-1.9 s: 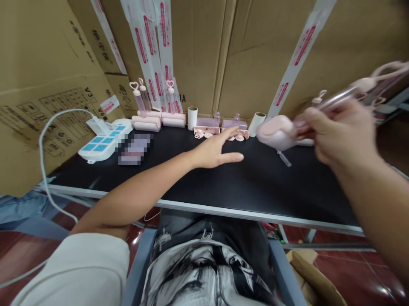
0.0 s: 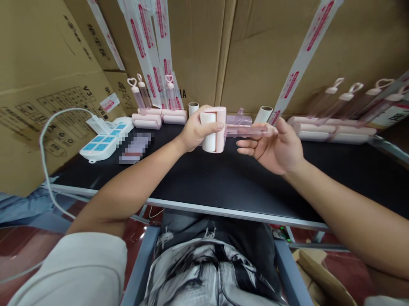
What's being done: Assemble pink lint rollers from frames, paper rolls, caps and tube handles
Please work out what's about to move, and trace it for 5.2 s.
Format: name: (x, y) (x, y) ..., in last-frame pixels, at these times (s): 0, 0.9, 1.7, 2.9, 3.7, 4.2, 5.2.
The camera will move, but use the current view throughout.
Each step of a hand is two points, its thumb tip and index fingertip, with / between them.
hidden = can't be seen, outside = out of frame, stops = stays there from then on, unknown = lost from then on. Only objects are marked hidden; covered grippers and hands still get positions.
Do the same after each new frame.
pink roller frame: (220, 129) (206, 120) (217, 157) (221, 165) (226, 164) (217, 165) (220, 165)
white paper roll: (209, 132) (195, 119) (209, 151) (217, 154) (213, 143) (215, 134) (229, 129)
translucent purple tube handle: (244, 130) (232, 126) (232, 172) (225, 188) (236, 187) (232, 183) (233, 184)
pink heart-loop cap: (270, 130) (259, 134) (250, 160) stops
round pink end cap: hidden hidden hidden hidden hidden (213, 117) (209, 127)
left hand: (227, 125)/(220, 117) (214, 110)/(207, 103) (231, 153)/(224, 142) (236, 162)/(231, 156) (229, 133)/(226, 132) (226, 117)/(214, 114) (228, 129)/(209, 120)
right hand: (271, 116)/(247, 130) (245, 139)/(245, 133) (242, 145)/(240, 139) (236, 159)/(239, 150) (238, 156)/(238, 148) (227, 153)/(227, 148) (246, 135)/(243, 126)

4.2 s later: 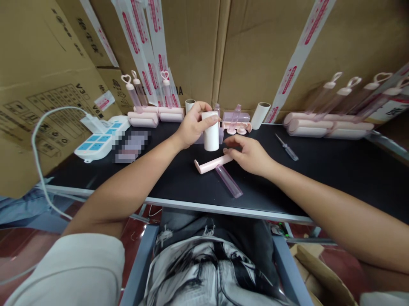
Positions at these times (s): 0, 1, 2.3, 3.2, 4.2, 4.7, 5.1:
white paper roll: (212, 132) (226, 126) (208, 151) (208, 151) (214, 139) (181, 131) (188, 135)
round pink end cap: (210, 114) (204, 124) (189, 148) hidden (191, 148) stops
round pink end cap: hidden (247, 129) (229, 146) (226, 148) (222, 149) stops
left hand: (222, 114)/(210, 111) (224, 126)/(205, 118) (191, 154)/(190, 149) (187, 152)/(191, 143) (208, 141)/(207, 137) (184, 142)/(185, 133) (191, 147)/(194, 135)
right hand: (224, 151)/(224, 145) (243, 132)/(240, 123) (230, 148)/(231, 144) (226, 148)/(224, 151) (228, 140)/(229, 133) (231, 137)/(227, 130) (226, 145)/(224, 142)

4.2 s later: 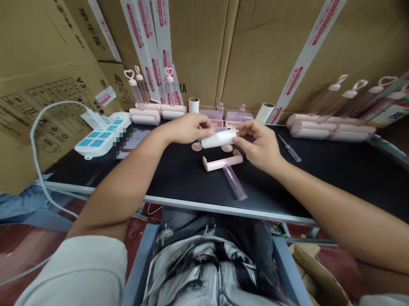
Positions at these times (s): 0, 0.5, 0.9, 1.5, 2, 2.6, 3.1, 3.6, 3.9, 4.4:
pink roller frame: (223, 162) (223, 162) (223, 162) (223, 162) (223, 162) (223, 162) (235, 137) (240, 137) (234, 141) (235, 139)
white paper roll: (219, 138) (185, 129) (193, 134) (188, 123) (188, 123) (189, 117) stops
translucent purple tube handle: (235, 182) (235, 182) (235, 182) (235, 182) (235, 182) (235, 182) (237, 160) hidden hidden hidden
left hand: (212, 140)/(210, 136) (187, 141)/(188, 132) (194, 145)/(196, 134) (191, 133)/(190, 123) (190, 134)/(180, 125) (204, 145)/(199, 147) (229, 147)/(221, 150) (250, 142)/(242, 135) (245, 141)/(245, 144) (245, 145)/(244, 147)
right hand: (233, 139)/(234, 133) (235, 136)/(231, 130) (230, 145)/(227, 142) (222, 143)/(219, 139) (224, 139)/(220, 142) (229, 143)/(223, 145) (245, 130)/(251, 137) (237, 146)/(232, 144) (236, 152)/(230, 149) (238, 153)/(230, 152)

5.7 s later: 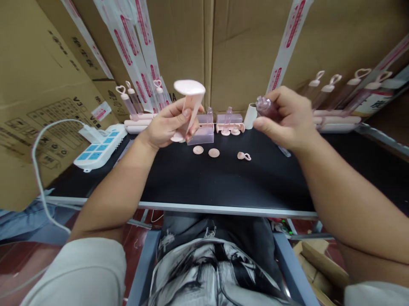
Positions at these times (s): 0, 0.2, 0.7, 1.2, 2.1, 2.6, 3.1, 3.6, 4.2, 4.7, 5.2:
pink roller frame: (190, 109) (203, 129) (209, 143) (207, 143) (201, 145) (199, 144) (201, 145) (203, 144) (208, 145) (207, 144) (202, 145)
translucent purple tube handle: (267, 107) (250, 114) (217, 163) (218, 155) (221, 154) (221, 141) (220, 147) (222, 145) (240, 130) (226, 142) (183, 133)
left hand: (197, 112)/(200, 119) (201, 133)/(199, 131) (195, 142)/(200, 139) (197, 143)/(199, 137) (195, 150)/(203, 131) (186, 153)/(198, 131) (189, 151)/(199, 134) (198, 158)/(199, 134) (211, 155)/(201, 131) (210, 151)/(211, 129) (187, 139)/(185, 120)
right hand: (251, 121)/(259, 114) (231, 130)/(243, 129) (217, 169)/(214, 169) (215, 161)/(209, 160) (216, 161)/(214, 159) (213, 149)/(214, 147) (209, 155)/(220, 154) (212, 154)/(219, 153) (227, 137)/(235, 140) (215, 139)/(225, 138) (236, 154)/(240, 149)

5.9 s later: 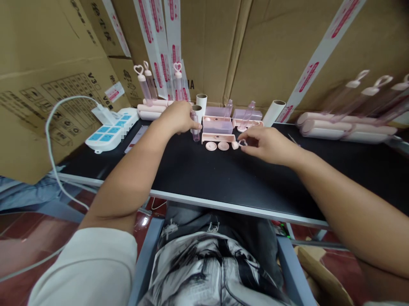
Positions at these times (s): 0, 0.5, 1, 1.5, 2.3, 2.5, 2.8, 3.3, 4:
translucent purple tube handle: (195, 127) (195, 128) (189, 145) (188, 141) (206, 125) (210, 134) (212, 133) (213, 130) (213, 130)
pink heart-loop cap: (238, 144) (225, 139) (222, 142) stops
left hand: (201, 129)/(192, 120) (200, 127)/(190, 120) (198, 143)/(202, 128) (185, 145)/(195, 141) (210, 120)/(205, 116) (216, 131)/(211, 127) (216, 133)/(212, 126) (205, 154)/(194, 146) (214, 153)/(194, 146)
right hand: (241, 148)/(237, 145) (226, 140)/(220, 137) (225, 141)/(228, 143) (231, 136)/(232, 137) (233, 136)/(232, 132) (232, 137)/(232, 131) (231, 138)/(231, 131) (223, 150)/(229, 126) (221, 149)/(227, 125)

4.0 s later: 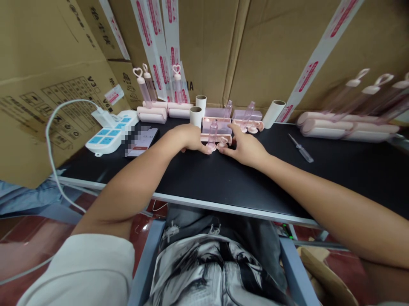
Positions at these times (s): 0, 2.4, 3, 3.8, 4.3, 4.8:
pink lint roller with heart handle: (327, 128) (324, 127) (274, 115) (373, 77) (336, 86) (247, 111)
translucent purple roller cover: (325, 133) (321, 132) (250, 130) (265, 126) (256, 133) (255, 132)
left hand: (214, 155)/(194, 148) (224, 165)/(208, 157) (259, 150)/(248, 121) (262, 129)/(268, 113) (256, 134)/(258, 124) unknown
right hand: (221, 150)/(227, 126) (336, 117)/(340, 110) (285, 93)/(288, 108) outside/(403, 73) (354, 65)/(354, 83) (322, 73)/(288, 106)

